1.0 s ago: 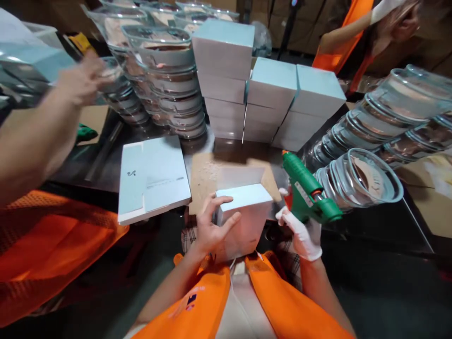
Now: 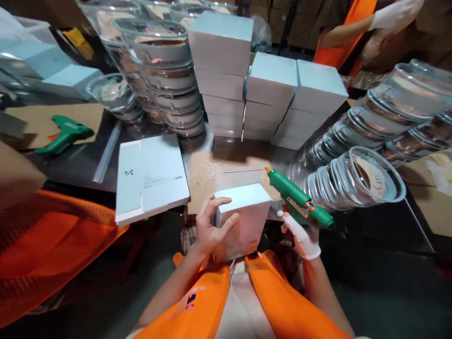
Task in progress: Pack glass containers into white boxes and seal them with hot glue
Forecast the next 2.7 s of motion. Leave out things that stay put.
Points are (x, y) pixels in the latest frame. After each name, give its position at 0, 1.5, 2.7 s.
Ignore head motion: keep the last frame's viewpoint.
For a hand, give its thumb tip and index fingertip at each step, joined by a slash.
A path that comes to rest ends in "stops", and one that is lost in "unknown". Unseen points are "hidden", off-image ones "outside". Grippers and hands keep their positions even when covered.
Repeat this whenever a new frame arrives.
white cardboard box: (240, 218) (244, 234) (220, 201)
round glass container: (374, 176) (374, 176) (364, 174)
left hand: (235, 213)/(229, 202) (231, 210)/(227, 203) (222, 218)/(210, 207)

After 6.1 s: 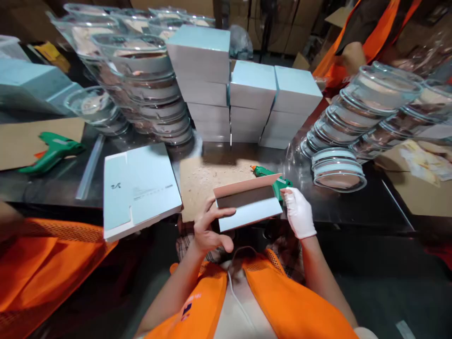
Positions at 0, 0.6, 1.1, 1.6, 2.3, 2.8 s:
green hot glue gun: (273, 178) (299, 173) (261, 221) (282, 203) (272, 183) (272, 183)
white cardboard box: (247, 207) (234, 223) (240, 223) (237, 221) (242, 224) (239, 227)
left hand: (232, 250)/(228, 211) (224, 216)/(220, 210) (237, 215)/(233, 209) (233, 215)/(228, 209) (229, 213)/(224, 207) (223, 209)/(216, 198)
right hand: (281, 190)/(277, 191) (285, 196)/(293, 194) (256, 234)/(260, 233) (273, 219)/(277, 220) (268, 185)/(267, 184) (262, 214)/(248, 200)

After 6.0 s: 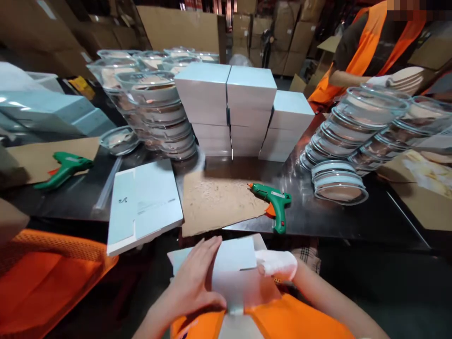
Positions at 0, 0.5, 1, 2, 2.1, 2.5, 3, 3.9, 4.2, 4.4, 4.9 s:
green hot glue gun: (273, 200) (273, 200) (273, 200) (292, 195) (284, 206) (247, 234) (255, 218) (267, 193) stops
white cardboard box: (226, 268) (244, 225) (248, 238) (231, 236) (231, 236) (233, 237) (229, 236) (236, 244) (236, 249) (232, 242) (258, 228)

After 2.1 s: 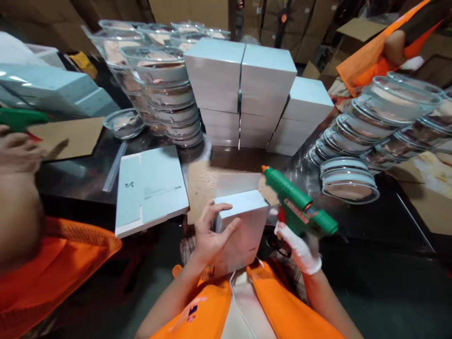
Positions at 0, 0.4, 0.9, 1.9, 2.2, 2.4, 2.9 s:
green hot glue gun: (297, 202) (257, 228) (266, 212) (279, 188) stops
white cardboard box: (239, 229) (241, 230) (236, 229) (244, 237) (243, 241) (240, 235) (266, 223)
left hand: (234, 217)/(230, 210) (237, 222)/(234, 214) (231, 221)/(226, 213) (230, 221)/(215, 202) (231, 221)/(228, 219) (217, 213)/(212, 213) (231, 229)/(218, 211)
right hand: (277, 221)/(276, 226) (254, 233)/(257, 234) unknown

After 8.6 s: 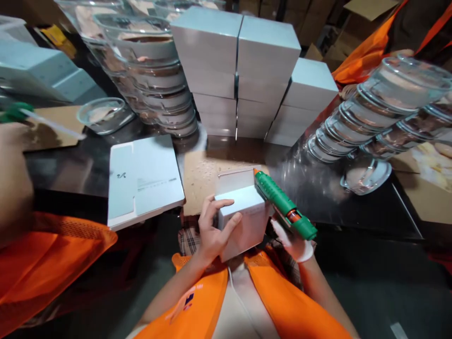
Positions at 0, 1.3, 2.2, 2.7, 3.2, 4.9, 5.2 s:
green hot glue gun: (284, 205) (278, 181) stops
white cardboard box: (242, 217) (241, 226) (411, 29) (363, 44) (326, 55) stops
white cardboard box: (145, 179) (145, 179) (145, 179) (147, 178) (186, 178) (258, 221) (228, 215)
left hand: (236, 213)/(232, 206) (231, 212)/(230, 210) (187, 188)/(165, 168) (150, 178)/(117, 186) (156, 190)/(137, 177) (246, 251)/(230, 216) (218, 222)/(210, 212)
right hand: (271, 220)/(274, 223) (256, 217)/(250, 208) (412, 74)/(390, 64) unknown

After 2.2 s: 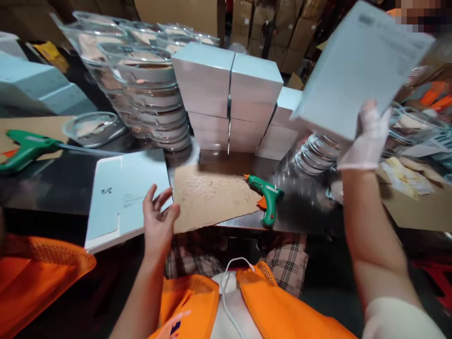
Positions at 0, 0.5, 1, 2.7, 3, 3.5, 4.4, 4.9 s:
green hot glue gun: (266, 194) (266, 194) (266, 194) (266, 194) (266, 194) (297, 187) (269, 219) (271, 197)
white cardboard box: (360, 75) (328, 82) (302, 88) stops
white cardboard box: (127, 196) (134, 192) (178, 193) (251, 233) (220, 229) (229, 232) (232, 231) (232, 235)
left hand: (178, 202)/(155, 183) (138, 193)/(99, 202) (146, 206)/(126, 193) (238, 266)/(221, 230) (210, 236)/(201, 227) (220, 227)/(213, 216) (229, 230)/(224, 220) (221, 232)/(214, 220)

